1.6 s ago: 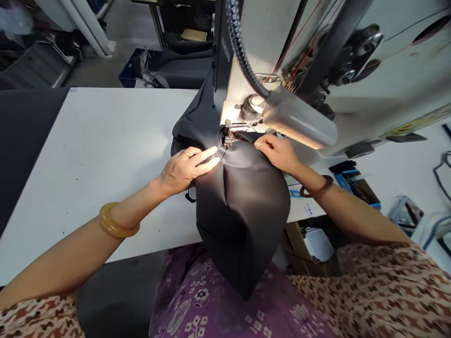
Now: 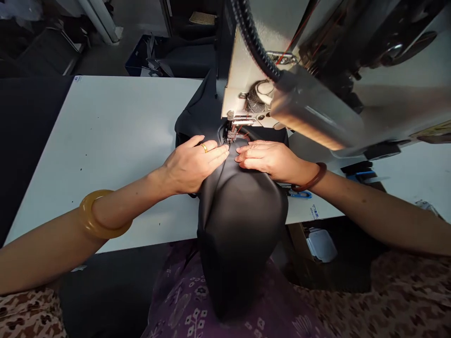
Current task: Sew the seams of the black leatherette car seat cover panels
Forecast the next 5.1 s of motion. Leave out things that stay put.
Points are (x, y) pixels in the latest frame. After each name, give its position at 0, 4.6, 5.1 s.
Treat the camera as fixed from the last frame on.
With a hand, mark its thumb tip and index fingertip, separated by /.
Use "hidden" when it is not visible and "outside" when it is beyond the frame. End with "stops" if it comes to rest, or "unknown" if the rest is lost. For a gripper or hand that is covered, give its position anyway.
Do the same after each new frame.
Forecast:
black leatherette seat cover: (235, 188) (228, 178) (230, 174)
left hand: (212, 169)/(228, 155) (206, 163)/(222, 164) (202, 179)/(223, 165)
right hand: (245, 167)/(239, 169) (254, 166)/(246, 168) (268, 169)/(266, 164)

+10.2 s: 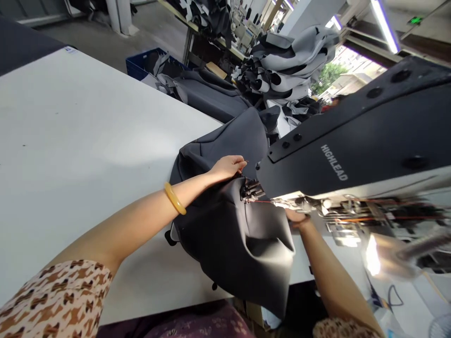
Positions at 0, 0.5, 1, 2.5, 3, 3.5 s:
black leatherette seat cover: (229, 207) (230, 207) (225, 204) (231, 211) (232, 216) (230, 217)
left hand: (245, 163)/(241, 171) (244, 164)/(239, 172) (145, 176)/(146, 174) (227, 232)/(225, 237) (220, 219)/(221, 221) (226, 216)/(223, 218)

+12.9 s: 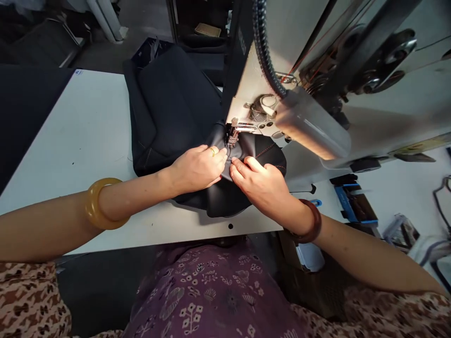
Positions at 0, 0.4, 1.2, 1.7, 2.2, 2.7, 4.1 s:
black leatherette seat cover: (197, 136) (196, 135) (201, 137) (197, 141) (173, 155) (158, 147) (156, 147)
left hand: (219, 174)/(224, 158) (218, 160)/(219, 159) (224, 161)/(227, 157) (154, 148)/(146, 151) (135, 196)/(118, 212) (212, 158)/(215, 161) (223, 164)/(224, 161)
right hand: (244, 176)/(233, 170) (246, 161)/(241, 166) (241, 166)/(232, 162) (243, 165)/(233, 157) (240, 168)/(233, 157) (241, 168)/(231, 162) (240, 163)/(235, 157)

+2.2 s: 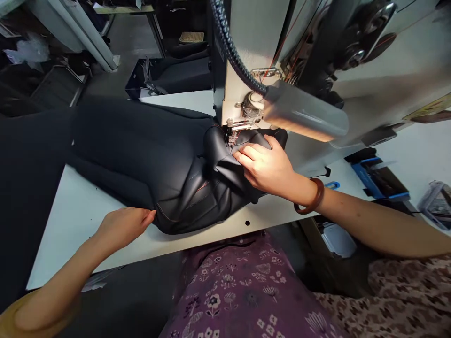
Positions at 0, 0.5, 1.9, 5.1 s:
black leatherette seat cover: (180, 164) (165, 159) (163, 160) (168, 161)
left hand: (154, 208)/(142, 224) (216, 160)/(220, 162) (228, 164)/(229, 160) (245, 170)/(240, 158)

